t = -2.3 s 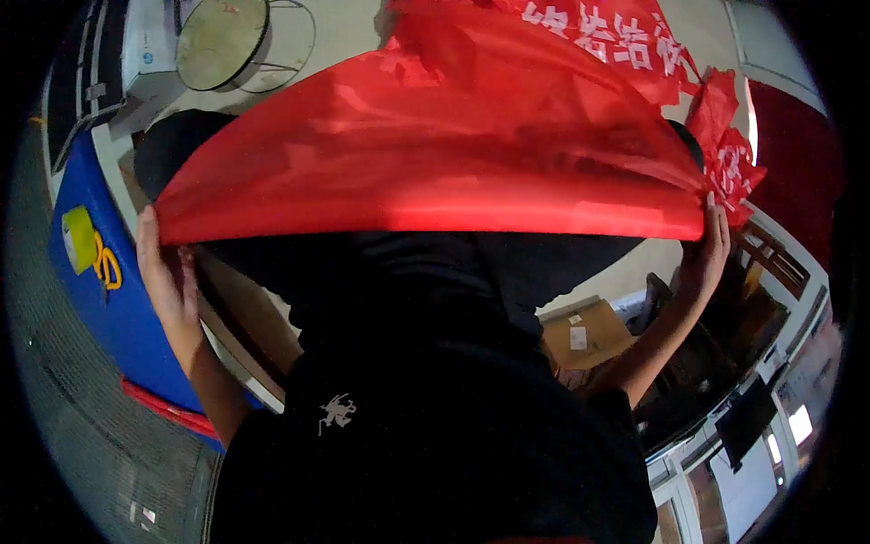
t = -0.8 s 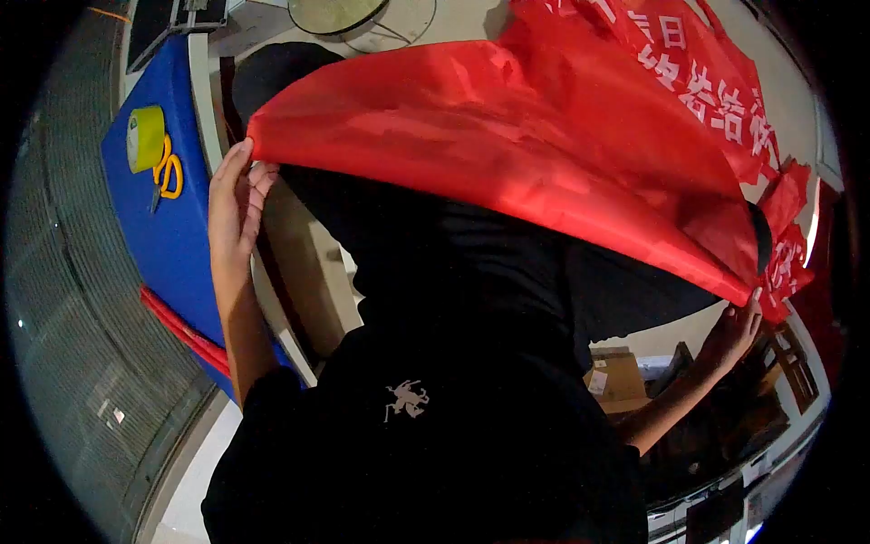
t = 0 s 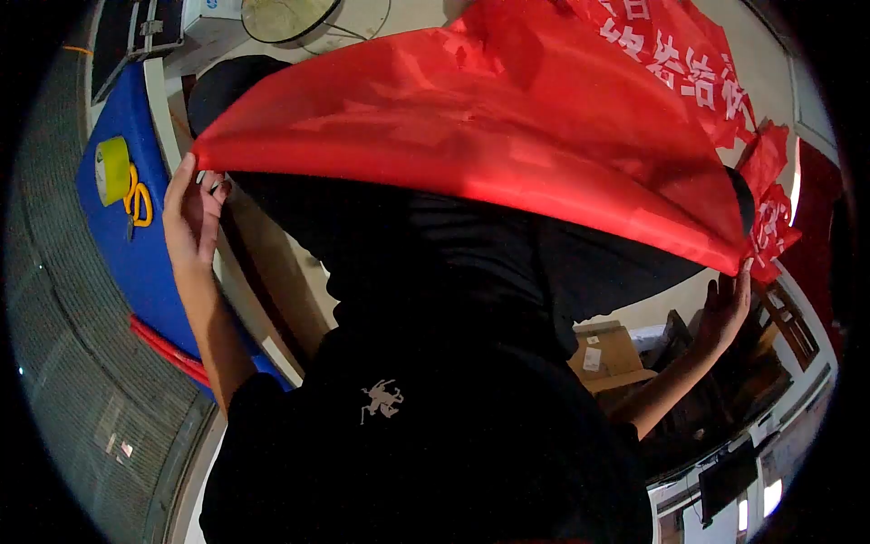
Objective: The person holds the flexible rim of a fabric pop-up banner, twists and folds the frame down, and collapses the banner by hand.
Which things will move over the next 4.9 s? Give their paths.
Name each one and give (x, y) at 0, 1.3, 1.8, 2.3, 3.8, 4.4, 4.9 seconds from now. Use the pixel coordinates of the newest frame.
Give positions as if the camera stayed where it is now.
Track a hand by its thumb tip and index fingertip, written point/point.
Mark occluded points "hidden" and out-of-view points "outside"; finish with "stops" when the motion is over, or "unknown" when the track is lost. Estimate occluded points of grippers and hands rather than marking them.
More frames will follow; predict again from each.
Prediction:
left hand: (185, 161)/(201, 147) (170, 151)/(189, 129) (161, 158)/(177, 133) (165, 150)/(183, 133) (123, 155)/(154, 126) (140, 136)/(153, 116) (161, 134)/(181, 116)
right hand: (749, 269)/(741, 253) (769, 287)/(761, 254) (771, 292)/(765, 257) (764, 286)/(761, 256) (771, 272)/(762, 247) (756, 262)/(756, 241) (752, 269)/(751, 251)

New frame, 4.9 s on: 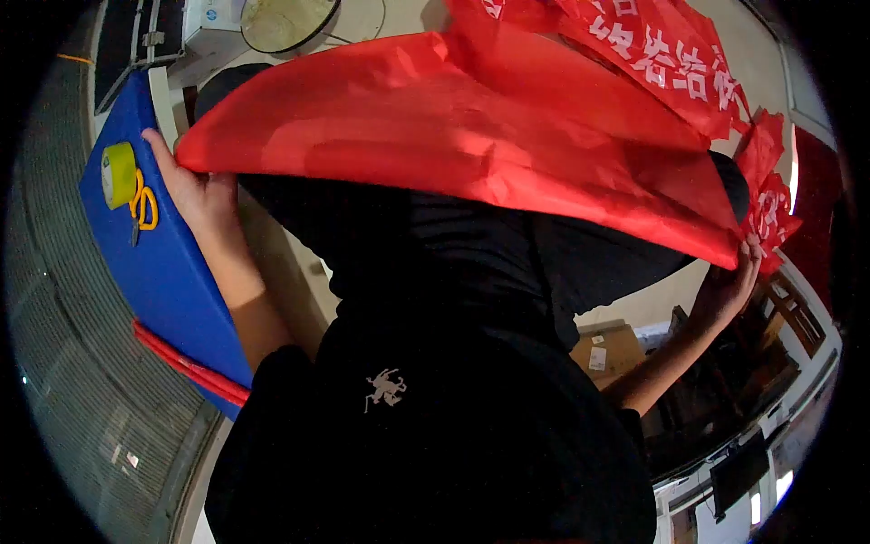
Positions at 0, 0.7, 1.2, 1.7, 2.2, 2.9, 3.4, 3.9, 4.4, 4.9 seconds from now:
red fabric banner with white characters: (469, 125) (487, 155) (500, 145) (572, 153) (537, 148) (522, 149) (545, 164) outside outside outside
left hand: (170, 135)/(188, 119) (239, 146)/(250, 152) (197, 148)/(220, 126) (206, 145)/(222, 134) (206, 140)/(219, 128) (197, 139)/(205, 124) (201, 164)/(217, 151) unknown
right hand: (750, 249)/(748, 232) (744, 254)/(736, 244) (766, 269)/(760, 252) (771, 283)/(771, 265) (756, 268)/(753, 252) (751, 250)/(737, 259) (748, 247)/(729, 269) unknown

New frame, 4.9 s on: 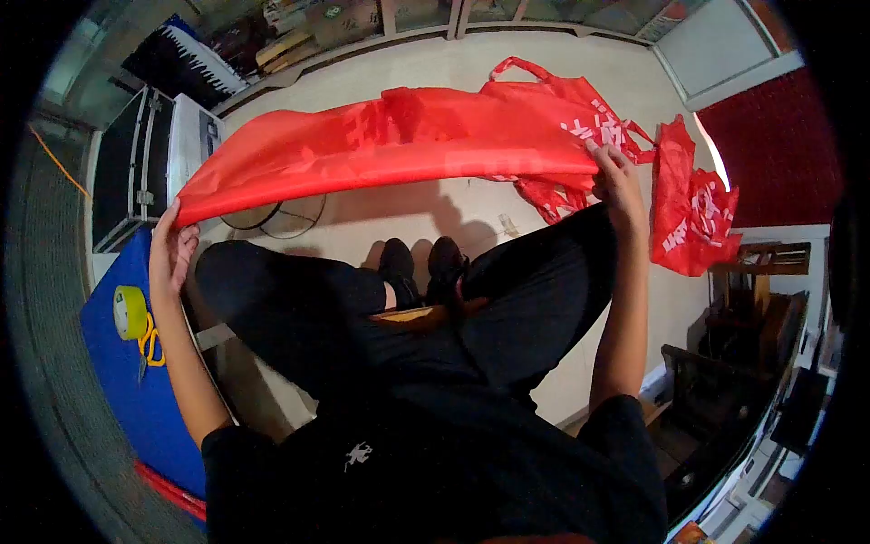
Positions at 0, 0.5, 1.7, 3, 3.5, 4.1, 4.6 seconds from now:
red fabric banner with white characters: (401, 140) (369, 169) (353, 188) (360, 200) (356, 201) (364, 205) (366, 204)
left hand: (175, 207)/(185, 202) (162, 214)/(174, 217) (152, 250)/(161, 247) (158, 259)/(169, 261) (163, 252)/(173, 252) (162, 248)/(174, 251) (177, 255)/(188, 263)
right hand: (594, 147)/(594, 161) (577, 154)/(586, 158) (578, 142)/(570, 142) (576, 157)/(575, 161) (596, 157)/(586, 164) (602, 175)/(595, 167) (597, 174)/(595, 172)

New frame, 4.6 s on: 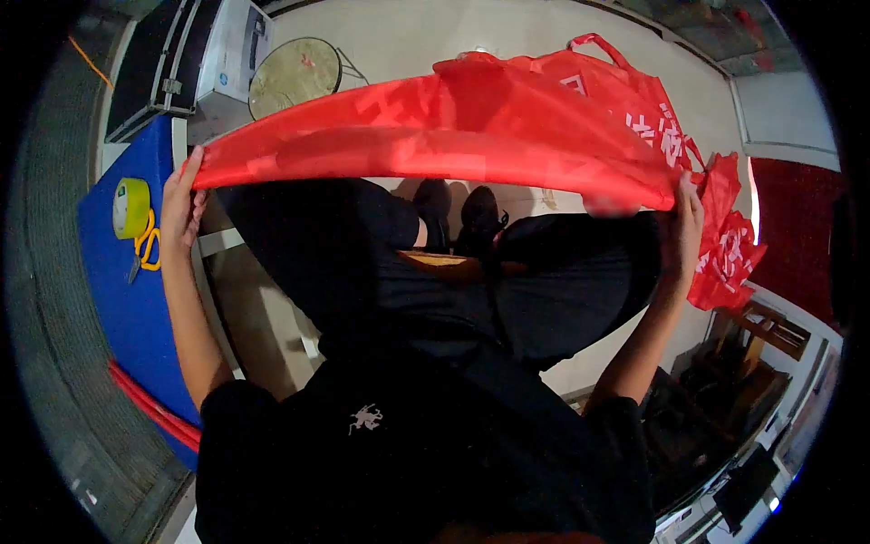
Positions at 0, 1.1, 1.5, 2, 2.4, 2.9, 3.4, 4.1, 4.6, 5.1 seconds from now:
red fabric banner with white characters: (446, 133) (447, 138) (444, 143) (392, 189) (363, 223) (564, 284) (526, 245) (576, 182) (558, 218) (576, 227)
left hand: (196, 149)/(207, 159) (197, 164)/(206, 170) (201, 169)/(207, 173) (152, 219)/(162, 207) (111, 315)/(113, 293) (249, 188)/(257, 167) (178, 273)/(171, 240) (207, 216)/(224, 193) (261, 181)/(271, 168) (268, 155)/(276, 148)
right hand: (676, 186)/(673, 182) (668, 174)/(655, 179) (679, 195)/(669, 184) (570, 113)/(577, 123) (423, 67)/(437, 59) (719, 341)/(716, 351) (678, 179)/(678, 170) (728, 82)/(732, 78) (704, 332)/(692, 330) (689, 339)/(661, 338)

